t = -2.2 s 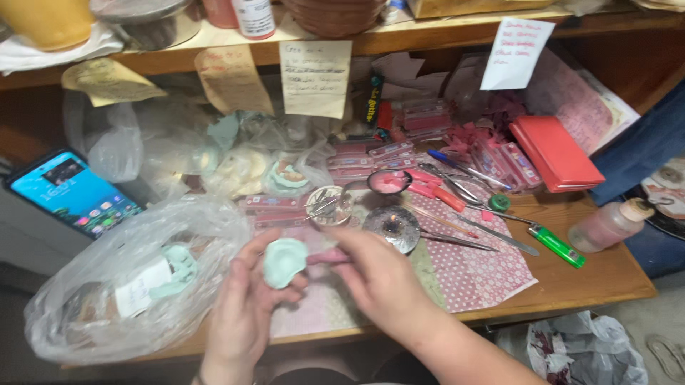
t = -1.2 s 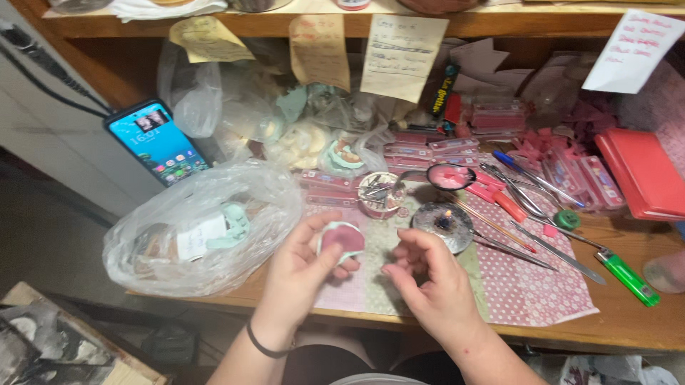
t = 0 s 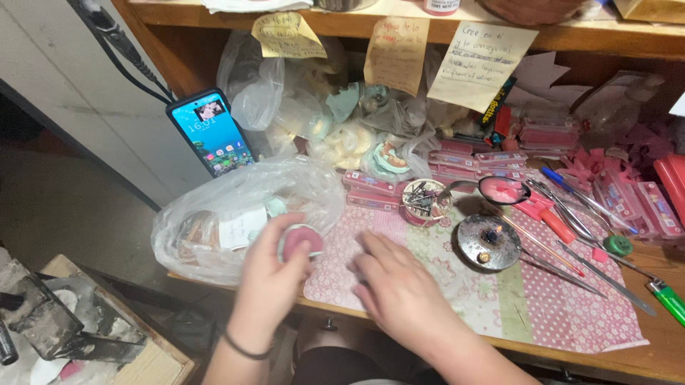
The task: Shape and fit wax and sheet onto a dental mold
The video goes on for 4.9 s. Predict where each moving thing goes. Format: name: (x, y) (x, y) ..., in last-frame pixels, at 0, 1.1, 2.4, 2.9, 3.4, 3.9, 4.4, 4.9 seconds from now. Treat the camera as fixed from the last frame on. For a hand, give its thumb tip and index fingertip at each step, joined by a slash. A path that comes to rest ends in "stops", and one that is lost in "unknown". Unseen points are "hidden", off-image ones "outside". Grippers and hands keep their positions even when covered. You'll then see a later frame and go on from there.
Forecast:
mint green upper dental mold: (301, 244) (359, 238) stops
dark pink palate-shaped base plate: (303, 242) (359, 233) stops
mint green lower dental mold with teeth: (275, 209) (268, 214) (399, 283) (403, 282) (405, 281) (404, 282) (404, 281) (295, 235)
dark pink horseshoe-shaped base plate: hidden (414, 281) (404, 287) (408, 283) (413, 285) (406, 290) (405, 289) (301, 239)
left hand: (305, 246)/(304, 221) (253, 228)/(244, 220) (386, 275)/(387, 259) (388, 293)/(395, 286) (393, 303)/(399, 285) (401, 306)/(402, 283) (407, 310)/(401, 261) (310, 254)/(279, 221)
right hand: (354, 289)/(357, 269) (404, 287)/(427, 274) (383, 323)/(421, 259) (418, 305)/(429, 251) (417, 307)/(426, 255) (424, 297)/(417, 276) (434, 297)/(436, 254) (443, 302)/(453, 250)

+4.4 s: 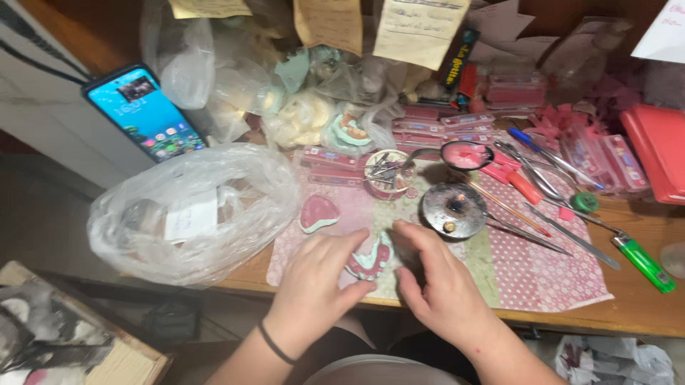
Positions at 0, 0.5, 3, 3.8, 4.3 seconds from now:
mint green lower dental mold with teeth: (369, 258) (255, 218) (259, 203) stops
dark pink horseshoe-shaped base plate: (370, 265) (261, 223) (267, 200) stops
red wax sheet: hidden hidden (673, 122) (416, 242) (367, 235)
white separator paper sheet: hidden hidden hidden (458, 294) (411, 275)
left hand: (373, 286)/(365, 237) (272, 237)/(234, 206) (317, 256)/(302, 233) (447, 331)/(440, 248) (406, 268)/(419, 223)
right hand: (401, 271)/(400, 227) (410, 275)/(417, 222) outside (532, 301)/(508, 296) (472, 292)/(476, 287)

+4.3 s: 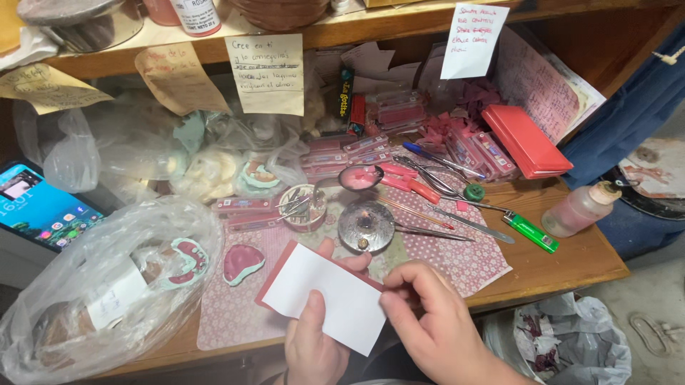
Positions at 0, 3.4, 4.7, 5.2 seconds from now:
red wax sheet: (278, 272) (253, 305) (442, 206) (407, 208)
left hand: (315, 294)/(329, 246) (240, 312)/(253, 272) (418, 364)/(430, 334) unknown
right hand: (385, 298)/(388, 292) (409, 98)/(410, 97) (459, 222)/(457, 220) (412, 228)/(413, 230)

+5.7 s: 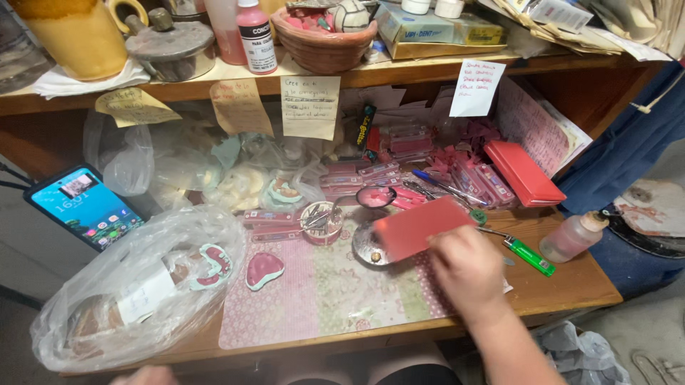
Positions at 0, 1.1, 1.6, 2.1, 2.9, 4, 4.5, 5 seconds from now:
red wax sheet: (423, 227) (364, 263) (364, 263) (378, 257) (345, 324) (343, 325) (360, 323) (371, 324)
right hand: (426, 245)/(429, 246) (379, 280)/(382, 277) (378, 277)/(382, 279) (392, 280)/(393, 272) (366, 309)/(357, 286) (355, 317)/(349, 300) (376, 313)/(380, 317) (402, 308)/(402, 311)

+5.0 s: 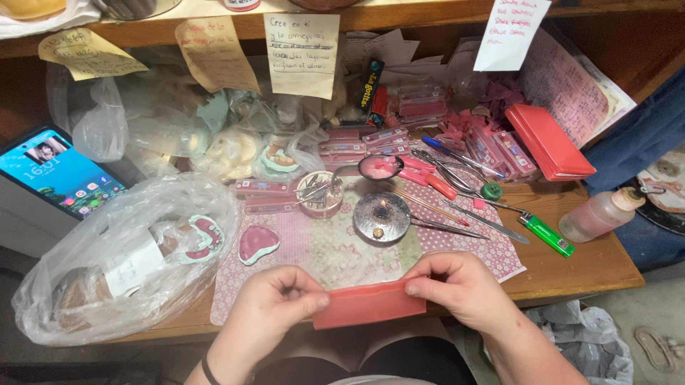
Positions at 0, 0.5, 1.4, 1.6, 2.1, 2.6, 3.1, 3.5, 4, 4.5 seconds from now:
red wax sheet: (369, 304) (383, 285) (363, 234) (397, 208) (378, 224) (354, 239) (346, 247) (359, 270) (342, 298) (341, 302)
left hand: (328, 298)/(321, 300) (326, 290)/(320, 295) (305, 315)/(280, 324) (301, 302)/(275, 321) (292, 286)/(284, 296) (287, 286)/(284, 297) (282, 287)/(279, 298) (328, 276)/(335, 239) (339, 294)/(334, 283) (333, 301)/(334, 289)
right hand: (404, 288)/(403, 290) (435, 327)/(399, 280) (377, 248)/(386, 247) (407, 227)/(412, 227) (392, 241)/(395, 238) (376, 259)/(374, 252) (362, 259)/(371, 258) (352, 296)/(360, 261) (345, 283)/(349, 280) (345, 294)/(352, 294)

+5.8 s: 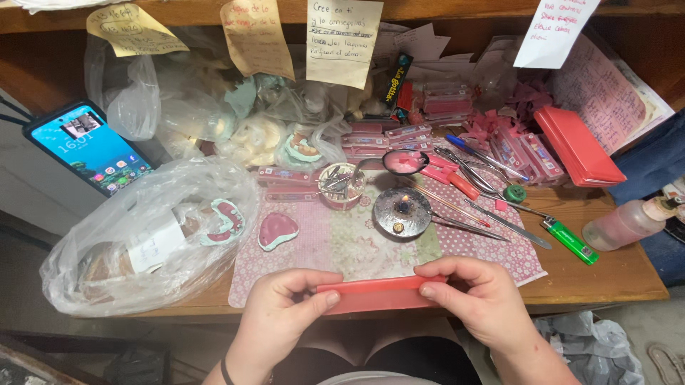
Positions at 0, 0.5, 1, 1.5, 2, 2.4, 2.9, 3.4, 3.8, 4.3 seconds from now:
red wax sheet: (377, 294) (432, 282) (412, 206) (434, 191) (444, 185) (361, 264) (349, 286) (349, 289) (350, 289) (363, 287)
left hand: (337, 297)/(340, 279) (339, 294)/(333, 258) (329, 288)/(326, 281) (325, 287)/(320, 288) (324, 288)/(319, 289) (312, 283)/(312, 275) (337, 278)/(346, 266) (342, 289)/(341, 278) (335, 295)/(341, 281) (341, 294)/(341, 280)
right hand: (423, 290)/(421, 271) (437, 298)/(440, 265) (417, 217)/(424, 218) (441, 198)/(451, 206) (447, 189)/(461, 201) (380, 272)/(383, 262) (367, 281)/(361, 260) (354, 282)/(364, 284) (360, 289)/(358, 281) (391, 292)/(387, 278)

